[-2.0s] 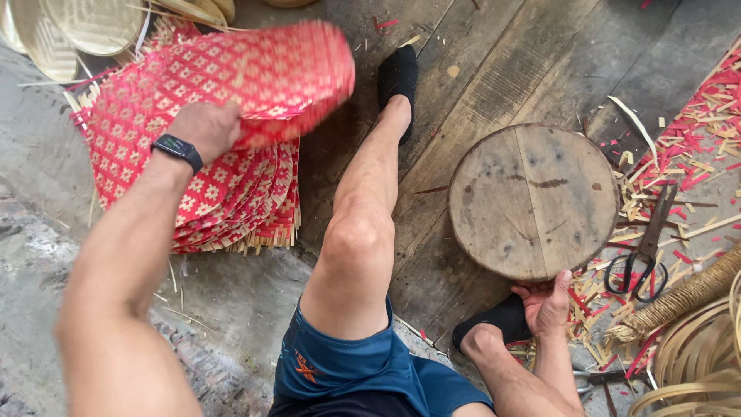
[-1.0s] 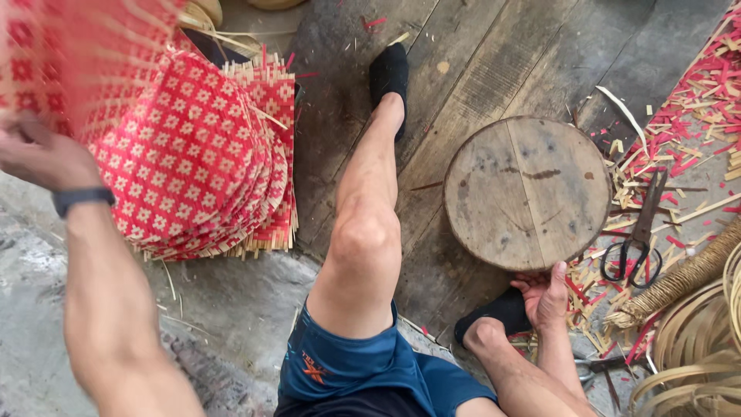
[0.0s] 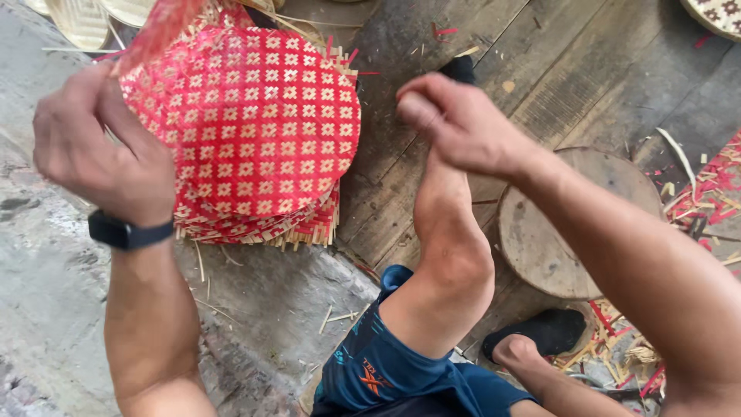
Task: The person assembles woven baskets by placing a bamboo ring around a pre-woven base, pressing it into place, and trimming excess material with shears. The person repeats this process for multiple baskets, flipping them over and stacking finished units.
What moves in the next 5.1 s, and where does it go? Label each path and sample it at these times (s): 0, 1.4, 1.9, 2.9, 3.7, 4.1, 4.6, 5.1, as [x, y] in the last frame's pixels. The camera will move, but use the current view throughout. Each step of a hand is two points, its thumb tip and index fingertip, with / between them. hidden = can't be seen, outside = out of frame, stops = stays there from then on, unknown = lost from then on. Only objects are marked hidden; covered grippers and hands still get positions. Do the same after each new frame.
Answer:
red patterned round woven mat: [162, 25] [554, 205] [555, 204] [570, 206] [572, 211] [591, 229] stops
thin bamboo ring: hidden hidden hidden hidden outside outside [674, 213] [694, 293]
left hand: [114, 87]/[121, 72] [480, 167]/[476, 158] [489, 170]/[479, 136] [485, 257]/[539, 235] [487, 260]/[544, 236] [593, 233]/[593, 210] [588, 125]/[588, 151] [679, 186]/[668, 212]
right hand: [414, 105]/[410, 98] [594, 268]/[602, 262] [596, 265]/[602, 262] [607, 276]/[616, 279] outside outside [709, 331]/outside outside

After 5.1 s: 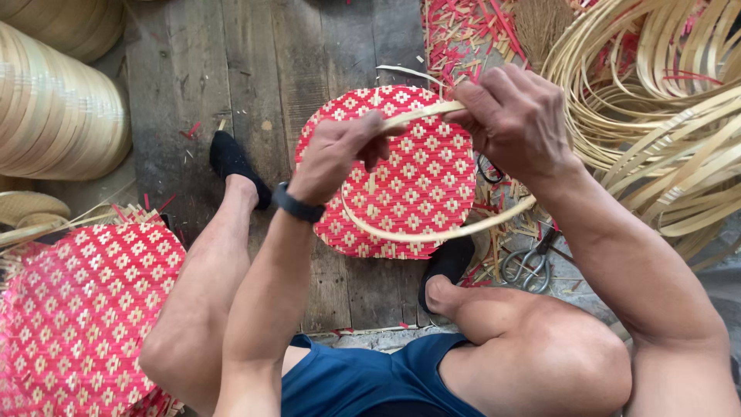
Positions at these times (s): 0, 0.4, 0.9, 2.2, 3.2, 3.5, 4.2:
thin bamboo ring: [446, 174] [458, 202] [467, 216] [450, 169] [438, 121] [424, 154] [411, 169]
left hand: [360, 122]/[384, 137] [395, 103]/[405, 160] [372, 100]/[386, 165] [355, 131]/[372, 167] [310, 136]/[333, 163] [342, 124]/[355, 124] [356, 145]/[363, 177]
right hand: [455, 107]/[477, 99] [389, 167]/[447, 140] [386, 149]/[421, 135] [487, 70]/[489, 88] [549, 60]/[543, 69] [446, 96]/[468, 78] [413, 136]/[444, 103]

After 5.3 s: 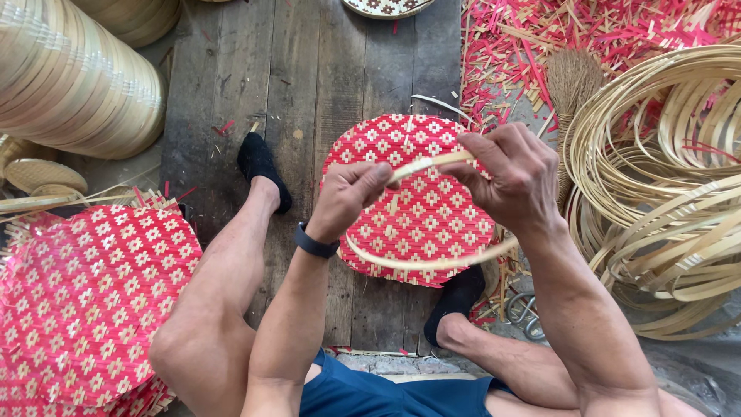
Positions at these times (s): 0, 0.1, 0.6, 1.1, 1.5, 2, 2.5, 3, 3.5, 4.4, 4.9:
thin bamboo ring: [434, 208] [438, 216] [439, 196] [439, 201] [439, 178] [453, 207] [459, 191] [455, 149] [444, 208] [449, 211] [444, 200]
left hand: [381, 169]/[394, 185] [372, 159]/[385, 178] [356, 145]/[370, 169] [363, 134]/[373, 158] [347, 121]/[359, 141] [407, 126]/[407, 159] [383, 140]/[388, 169] [337, 132]/[348, 159] [390, 124]/[390, 152] [388, 126]/[398, 151] [369, 121]/[371, 152]
right hand: [444, 167]/[466, 139] [450, 154]/[470, 135] [486, 135]/[518, 107] [420, 164]/[415, 123] [510, 111]/[532, 119] [441, 134]/[480, 140] [488, 111]/[510, 124] [555, 84]/[554, 101] [462, 119]/[482, 115] [501, 122]/[495, 111] [490, 109]/[499, 145]

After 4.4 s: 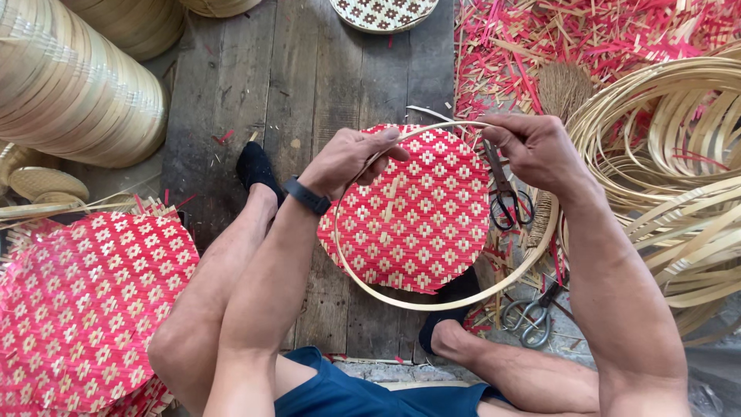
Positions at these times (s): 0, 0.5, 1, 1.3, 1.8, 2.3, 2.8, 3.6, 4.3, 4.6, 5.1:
thin bamboo ring: [446, 214] [441, 204] [423, 93] [425, 130] [382, 94] [414, 131] [430, 214] [395, 134] [358, 125] [340, 107] [322, 109]
left hand: [384, 133]/[395, 157] [367, 128]/[369, 157] [308, 135]/[334, 136] [302, 137]/[323, 147] [266, 129]/[285, 150] [290, 122]/[306, 149] [364, 133]/[352, 159] [303, 127]/[315, 121] [278, 129]/[286, 121] [271, 131]/[278, 125] [256, 137]/[265, 132]
right hand: [493, 127]/[488, 118] [483, 116]/[494, 150] [551, 115]/[515, 133] [553, 110]/[534, 93] [501, 145]/[477, 179] [531, 132]/[522, 108] [500, 133]/[493, 147] [497, 139]/[494, 139] [379, 194]/[372, 155] [374, 188]/[371, 141] [464, 145]/[491, 126]

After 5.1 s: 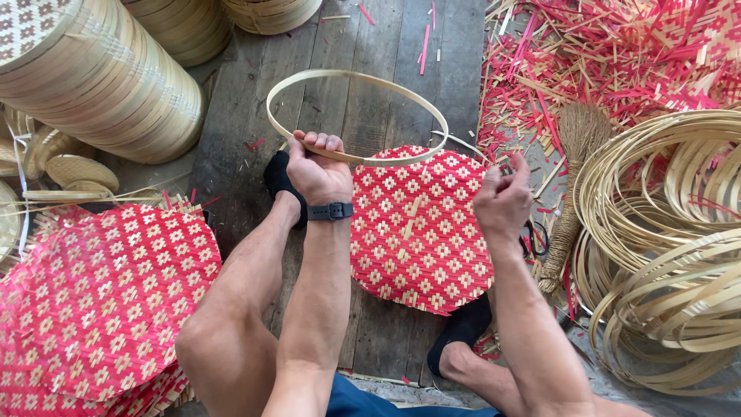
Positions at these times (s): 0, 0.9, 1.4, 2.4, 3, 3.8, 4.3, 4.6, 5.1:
thin bamboo ring: [358, 117] [433, 169] [432, 229] [422, 214] [418, 214] [415, 217] [421, 218] [419, 219] [416, 222]
left hand: [291, 137]/[301, 133] [336, 165]/[342, 154] [347, 175]/[357, 171] [354, 203]/[352, 192] [348, 212]/[345, 197] [346, 213]/[345, 202] [351, 217]/[348, 207] [354, 214]/[349, 205] [354, 205]/[347, 204]
right hand: [491, 166]/[518, 151] [523, 187]/[521, 178] [494, 186]/[491, 162] [490, 219]/[493, 196] [482, 223]/[486, 216] [479, 220]/[485, 216] [484, 222]/[489, 219] [483, 222]/[490, 220] [482, 227]/[487, 227]

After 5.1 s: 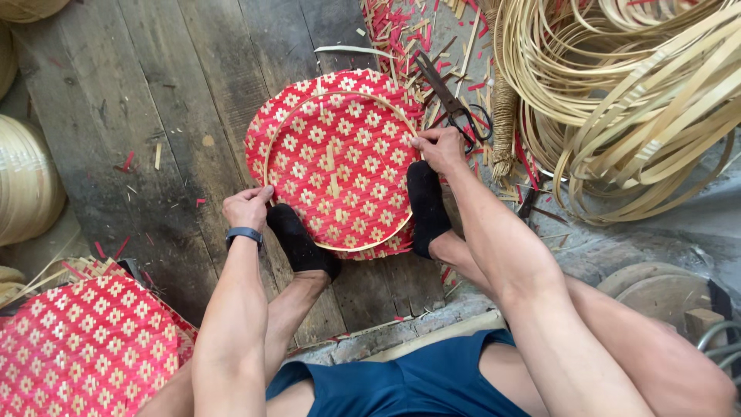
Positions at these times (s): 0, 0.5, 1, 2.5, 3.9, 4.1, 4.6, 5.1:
red patterned round woven mat: [338, 163] [342, 156] [346, 154] [352, 170] [344, 165] [350, 167] [357, 172] [363, 180]
thin bamboo ring: [343, 171] [348, 167] [356, 168] [357, 171] [353, 166] [354, 168] [358, 172] [365, 180]
left hand: [269, 187]/[263, 189] [306, 113]/[295, 101] [323, 93]/[316, 97] [326, 100]/[321, 115] [285, 143]/[271, 143] [280, 151]/[281, 161] [283, 160]/[283, 172] [283, 177]/[288, 190]
right hand: [413, 142]/[420, 137] [351, 252]/[341, 200] [343, 246]/[345, 205] [381, 100]/[376, 102] [294, 114]/[315, 112] [286, 119]/[314, 116] [278, 135]/[296, 132] [278, 152]/[313, 144]

